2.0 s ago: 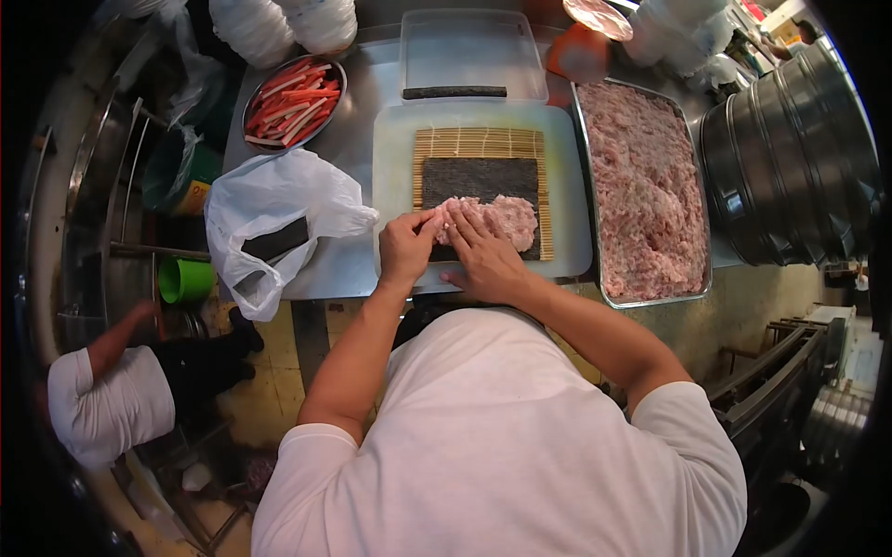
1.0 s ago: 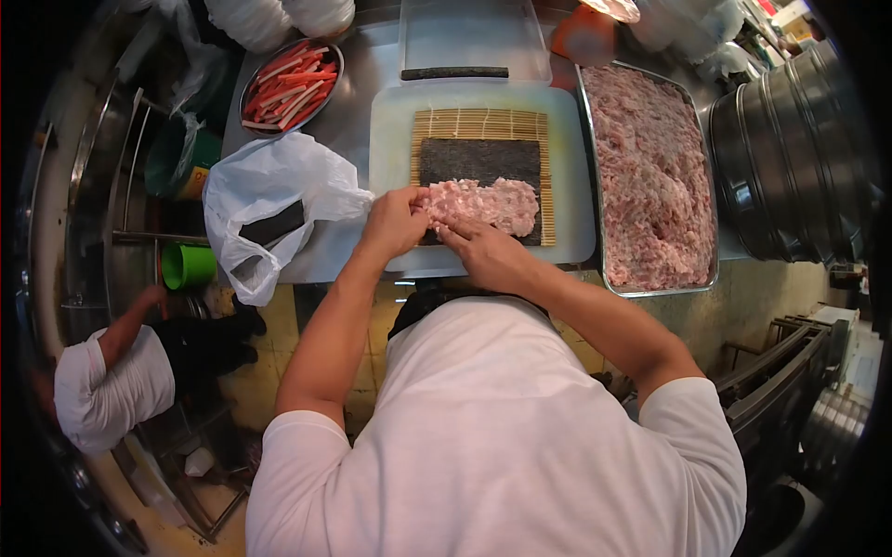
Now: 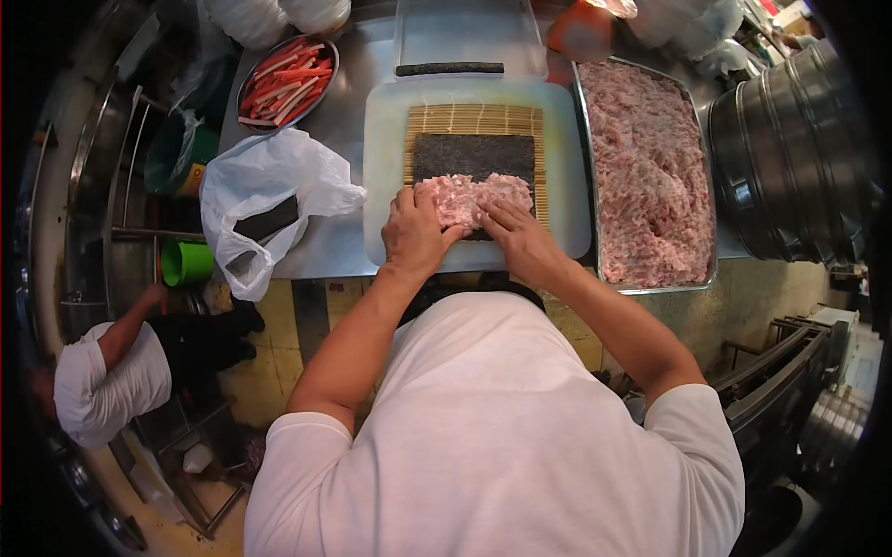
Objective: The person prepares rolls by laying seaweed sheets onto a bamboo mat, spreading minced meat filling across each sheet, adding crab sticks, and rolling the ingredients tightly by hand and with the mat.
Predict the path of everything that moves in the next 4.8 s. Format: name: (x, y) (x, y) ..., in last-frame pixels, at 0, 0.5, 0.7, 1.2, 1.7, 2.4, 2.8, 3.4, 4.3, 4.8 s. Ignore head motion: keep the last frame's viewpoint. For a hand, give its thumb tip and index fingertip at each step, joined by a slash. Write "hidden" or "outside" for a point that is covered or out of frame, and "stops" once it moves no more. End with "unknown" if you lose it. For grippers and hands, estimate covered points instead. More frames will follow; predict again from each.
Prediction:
red crab stick: hidden hidden hidden hidden hidden hidden hidden (292, 57) (503, 199) (494, 201)
left hand: (463, 232)/(427, 188) (459, 237)/(426, 187) (455, 236)/(417, 181) (459, 201)/(457, 172) (421, 223)/(413, 212) (395, 193)/(393, 177) (283, 75)/(283, 61) (283, 64)/(281, 64) (486, 202)/(488, 196) (311, 73)/(306, 60)
right hand: (502, 237)/(483, 212) (506, 245)/(484, 216) (526, 248)/(506, 214) (485, 186)/(503, 138) (498, 209)/(504, 135) (508, 208)/(505, 129) (498, 170)/(524, 122) (514, 201)/(531, 138) (524, 200)/(524, 197) (531, 194)/(529, 187)

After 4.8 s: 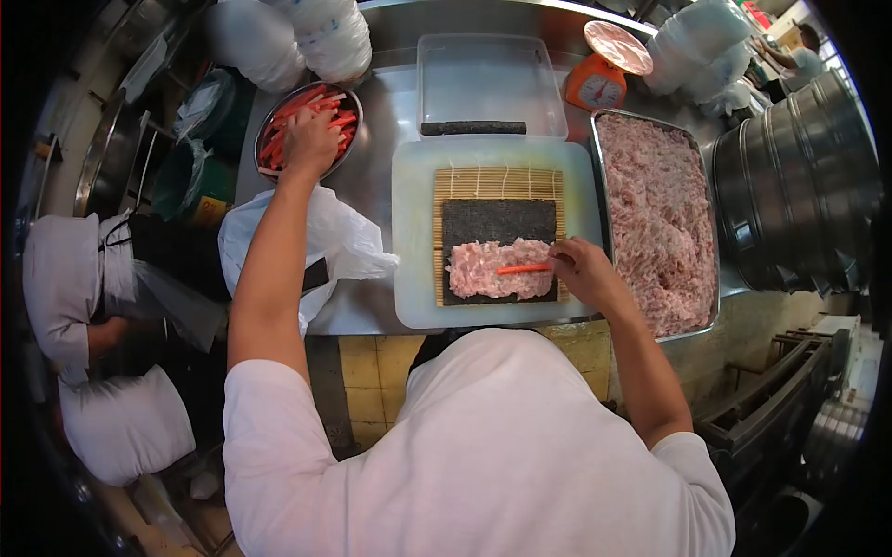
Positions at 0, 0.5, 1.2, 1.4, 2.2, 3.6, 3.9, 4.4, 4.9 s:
bamboo rolling mat: (499, 235) (499, 235) (499, 235) (499, 235) (500, 232) (500, 219) (500, 213) stops
dark seaweed sheet: (499, 249) (499, 249) (499, 249) (499, 249) (500, 244) (501, 221) (500, 212) stops
red crab stick: hidden (392, 127) (478, 269) (478, 270) (488, 268) hidden hidden hidden hidden
left hand: (336, 128)/(330, 113) (392, 127)/(388, 124) (467, 269)/(465, 265) (466, 268)/(465, 265) (492, 301)/(479, 238) (477, 278)/(486, 260) (483, 256)/(489, 234) (481, 248)/(485, 232) (477, 244)/(481, 235)
right hand: (556, 263)/(554, 255) (506, 233)/(506, 223) (501, 264)/(498, 261) (498, 263)/(498, 261) (523, 295)/(532, 239) (524, 258)/(525, 237) (523, 262)/(520, 229) (527, 245)/(523, 231) (527, 247)/(524, 234)

